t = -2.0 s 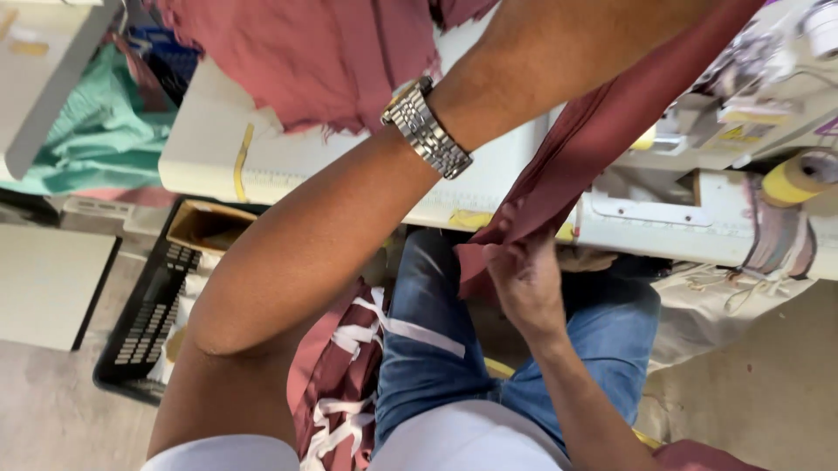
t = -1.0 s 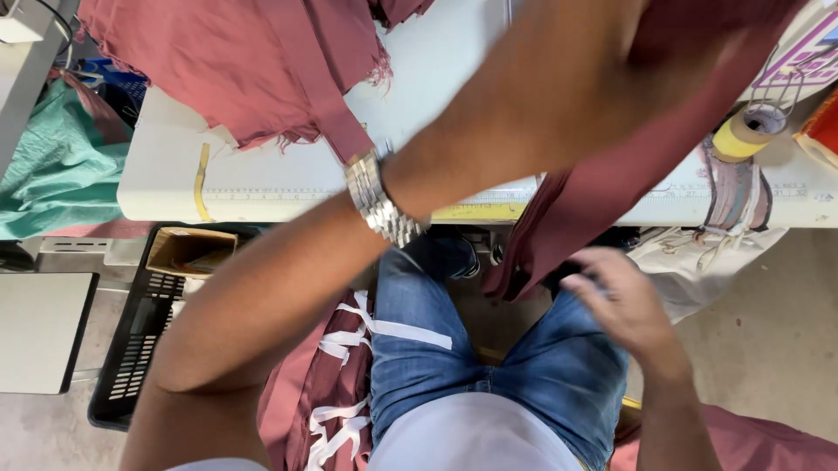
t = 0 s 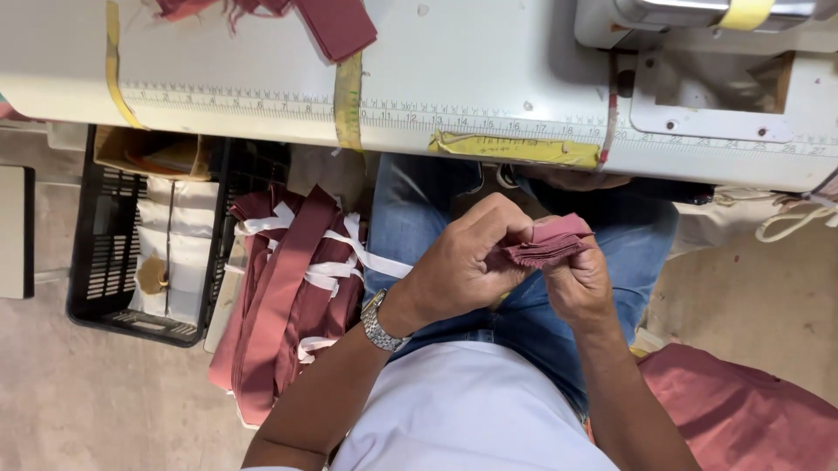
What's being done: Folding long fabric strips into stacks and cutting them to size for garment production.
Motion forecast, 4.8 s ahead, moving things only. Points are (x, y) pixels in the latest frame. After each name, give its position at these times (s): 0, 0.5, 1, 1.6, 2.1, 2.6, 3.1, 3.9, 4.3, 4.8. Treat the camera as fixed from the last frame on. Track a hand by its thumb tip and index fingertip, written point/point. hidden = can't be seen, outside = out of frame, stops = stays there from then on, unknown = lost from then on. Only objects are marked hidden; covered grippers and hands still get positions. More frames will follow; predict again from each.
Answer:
stack of long maroon fabric strips: (550, 242) (542, 249) (539, 267) (543, 268) (536, 270) (534, 249) (533, 247) (541, 257) (543, 257) (536, 256)
left hand: (543, 262)/(541, 241) (524, 261)/(524, 243) (503, 255)/(528, 244) (530, 292)/(540, 247) (519, 259)/(528, 247) (524, 278)/(527, 246) (515, 258)/(519, 247) (505, 264)/(518, 259) (503, 262)/(519, 257) (501, 248)/(513, 242)
right hand: (548, 248)/(536, 232) (526, 250)/(523, 239) (536, 260)/(534, 252) (540, 292)/(540, 265) (525, 278)/(525, 265) (538, 251)/(529, 242) (534, 249)/(526, 240) (521, 267)/(528, 247) stops

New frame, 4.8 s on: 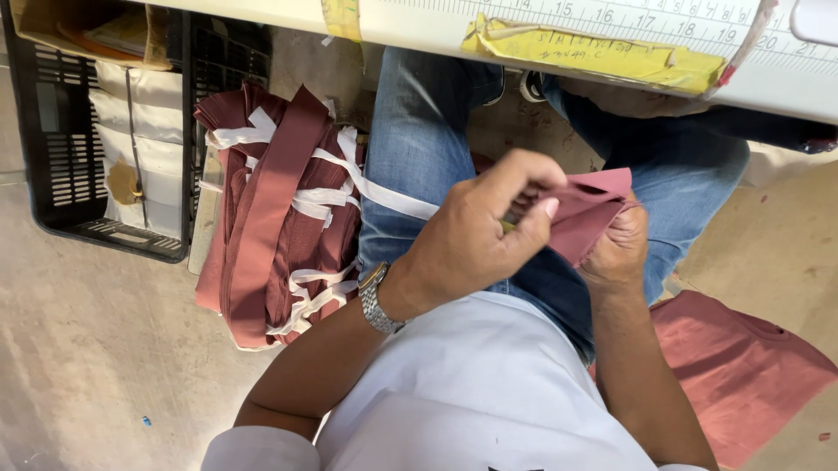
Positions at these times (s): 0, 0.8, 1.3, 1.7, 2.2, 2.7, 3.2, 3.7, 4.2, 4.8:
stack of long maroon fabric strips: (585, 212) (569, 188) (564, 187) (563, 190) (572, 198) (573, 188) (572, 190) (569, 191) (566, 197) (571, 192)
left hand: (551, 207)/(569, 200) (556, 221)/(552, 204) (557, 227)/(552, 207) (541, 213)/(547, 211) (531, 187)/(532, 176) (538, 243)/(554, 198) (532, 231)/(548, 198) (531, 218)/(547, 197) (526, 193)/(540, 178) (534, 238)/(549, 200)
right hand: (557, 209)/(567, 191) (565, 199)/(560, 190) (559, 197)/(558, 189) (557, 198)/(556, 189) (566, 205)/(559, 190) (576, 205)/(562, 193) (568, 206)/(553, 200) (565, 211)/(553, 189) (565, 213)/(558, 187) (569, 208)/(557, 192)

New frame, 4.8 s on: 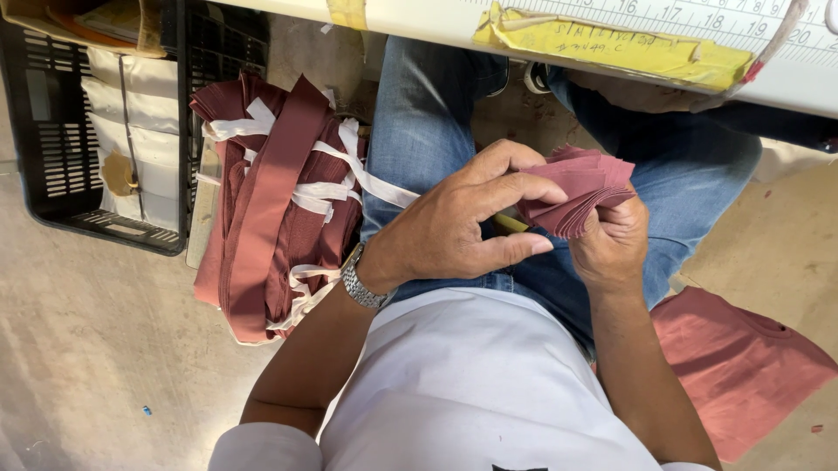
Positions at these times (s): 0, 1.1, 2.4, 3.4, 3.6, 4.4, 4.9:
stack of long maroon fabric strips: (581, 190) (574, 187) (579, 179) (568, 187) (568, 191) outside hidden
left hand: (543, 238)/(560, 199) (547, 246)/(554, 189) (532, 180)/(564, 170) (544, 201)/(561, 154) (545, 210)/(555, 143) unknown
right hand: (578, 206)/(565, 189) (569, 200)/(561, 188) (554, 198)/(565, 175) (565, 192)/(567, 184) (575, 201)/(571, 189) (741, 179)/(740, 130) (833, 73)/(832, 22)

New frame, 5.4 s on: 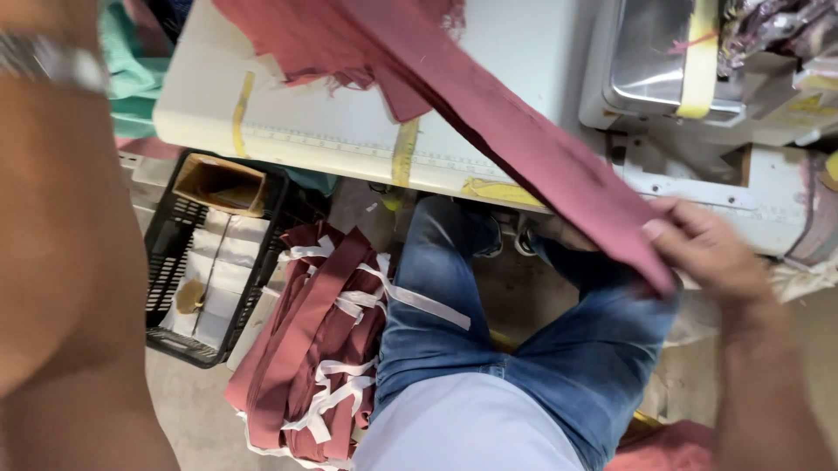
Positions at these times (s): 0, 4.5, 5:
right hand: (636, 225)/(625, 212) (616, 268)/(600, 241) (612, 252)/(593, 234)

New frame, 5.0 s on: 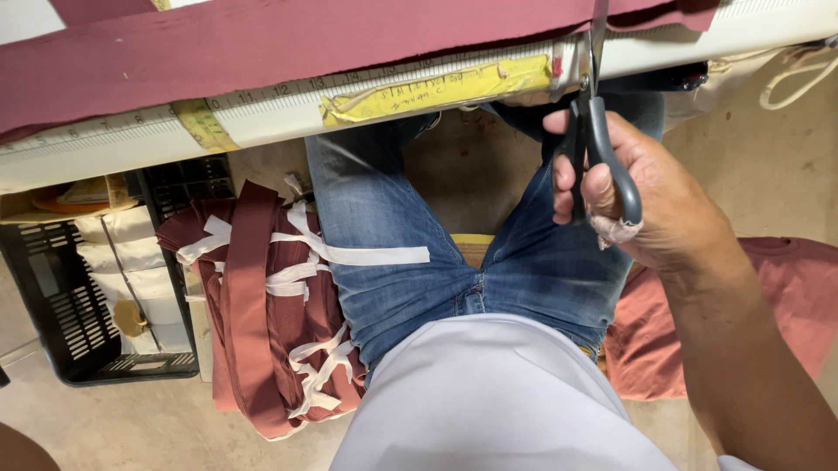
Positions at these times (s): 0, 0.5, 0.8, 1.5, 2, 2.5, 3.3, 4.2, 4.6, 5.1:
stack of long maroon fabric strips: hidden (211, 56) (121, 74) (200, 81) (145, 97) (187, 118) (235, 115) (258, 118) (250, 124) (248, 123)
black-handled scissors: (589, 111) (568, 142) (533, 123) (560, 19) (459, 64) (450, 90) (461, 89) (455, 84) (466, 85) (459, 73)
right hand: (591, 175)/(549, 123) (547, 234)/(539, 153) (515, 239)/(503, 152) (592, 167)/(502, 82) (483, 187)/(434, 119) (463, 207)/(423, 128) (470, 192)/(432, 122) (460, 170)/(432, 119) (497, 212)/(437, 142) (475, 195)/(422, 131)

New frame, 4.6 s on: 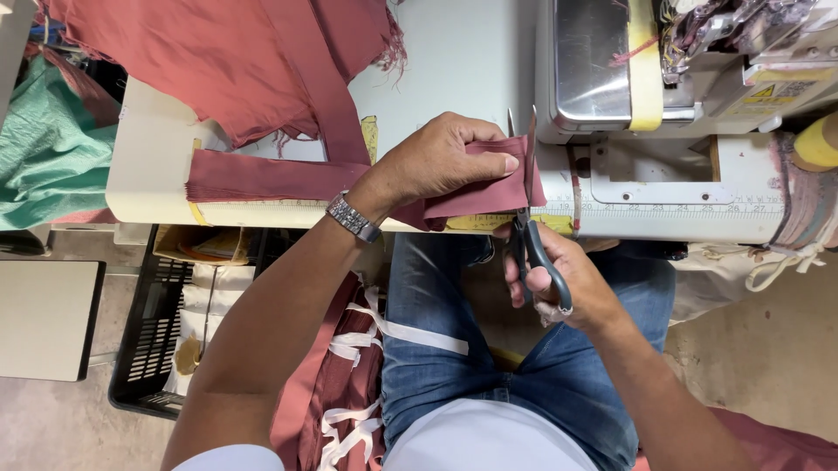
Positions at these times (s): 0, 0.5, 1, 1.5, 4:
stack of long maroon fabric strips: (412, 212) (411, 211) (412, 210) (410, 211) (341, 110)
black-handled scissors: (526, 217) (524, 212) (525, 208) (527, 207) outside
left hand: (507, 169)/(508, 172) (500, 168)/(504, 171) (507, 165)/(507, 166) (510, 171)/(510, 172) outside
right hand: (535, 282)/(502, 248) (523, 272)/(495, 240) (530, 265)/(501, 231) (540, 260)/(505, 227) outside

